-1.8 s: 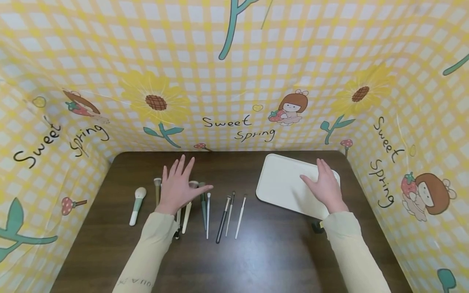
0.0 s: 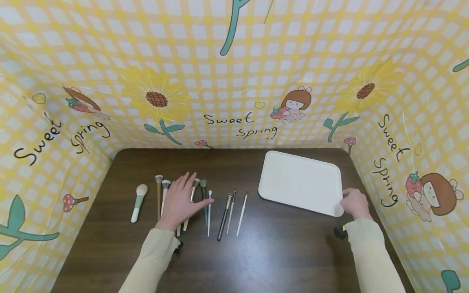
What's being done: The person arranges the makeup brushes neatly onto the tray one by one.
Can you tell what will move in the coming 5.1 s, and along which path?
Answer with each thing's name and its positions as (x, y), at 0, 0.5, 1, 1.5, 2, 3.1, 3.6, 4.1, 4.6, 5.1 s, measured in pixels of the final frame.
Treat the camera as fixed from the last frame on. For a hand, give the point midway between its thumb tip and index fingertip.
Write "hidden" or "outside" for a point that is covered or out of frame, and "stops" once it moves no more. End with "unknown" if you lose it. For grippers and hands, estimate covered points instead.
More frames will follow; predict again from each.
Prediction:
white rectangular tray: (300, 182) (298, 179) (295, 177) (293, 177) (292, 177) (285, 178) stops
thin white makeup brush: (242, 214) (242, 214) (242, 214) (242, 214) (242, 214) (232, 196) (231, 188) (233, 186) (235, 186) (240, 183)
left hand: (197, 186) (216, 199) (236, 216) (233, 217) (234, 219) (225, 200) (224, 192) (225, 190) (227, 189) (232, 187)
right hand: (335, 198) (330, 189) (326, 184) (323, 181) (323, 181) (316, 180) (314, 181) (300, 184) stops

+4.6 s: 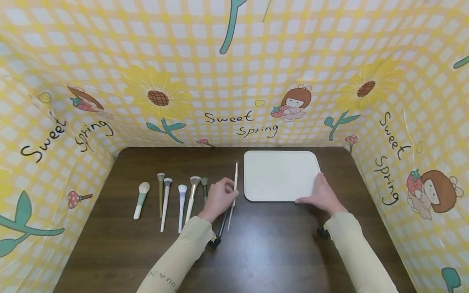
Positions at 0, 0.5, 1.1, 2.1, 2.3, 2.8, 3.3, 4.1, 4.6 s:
thin white makeup brush: (235, 184) (241, 181) (245, 173) stops
left hand: (228, 187) (233, 185) (238, 178) (244, 175) (243, 176) (241, 181) (241, 181) (240, 180) (240, 174)

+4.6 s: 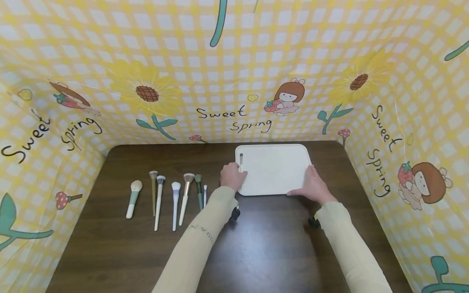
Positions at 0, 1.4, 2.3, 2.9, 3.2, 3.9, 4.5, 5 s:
thin beige makeup brush with dark tip: (226, 207) (226, 207) (226, 207) (224, 203) (223, 203) (218, 203) stops
left hand: (235, 171) (229, 178) (220, 208) (217, 204) (215, 203) (212, 200) (209, 199) (213, 200)

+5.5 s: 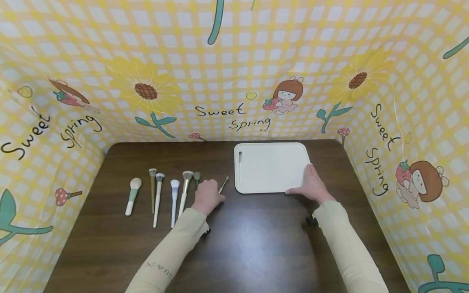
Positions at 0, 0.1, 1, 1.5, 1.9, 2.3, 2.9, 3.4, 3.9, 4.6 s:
thin beige makeup brush with dark tip: (219, 193) (220, 191) (223, 179) (228, 174) (233, 171) (238, 169) (241, 167) stops
left hand: (212, 195) (211, 194) (216, 178) (221, 174) (226, 171) (231, 169) (233, 167) (233, 167) stops

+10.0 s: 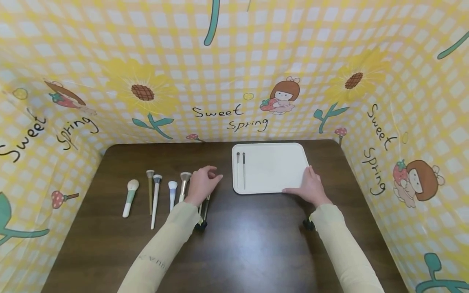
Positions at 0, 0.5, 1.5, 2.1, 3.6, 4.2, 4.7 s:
black-handled makeup brush: (205, 209) (205, 209) (205, 209) (207, 210) (212, 199) (219, 193) (230, 186)
left hand: (212, 172) (205, 192) (199, 212) (198, 212) (205, 199) (211, 192) (223, 186)

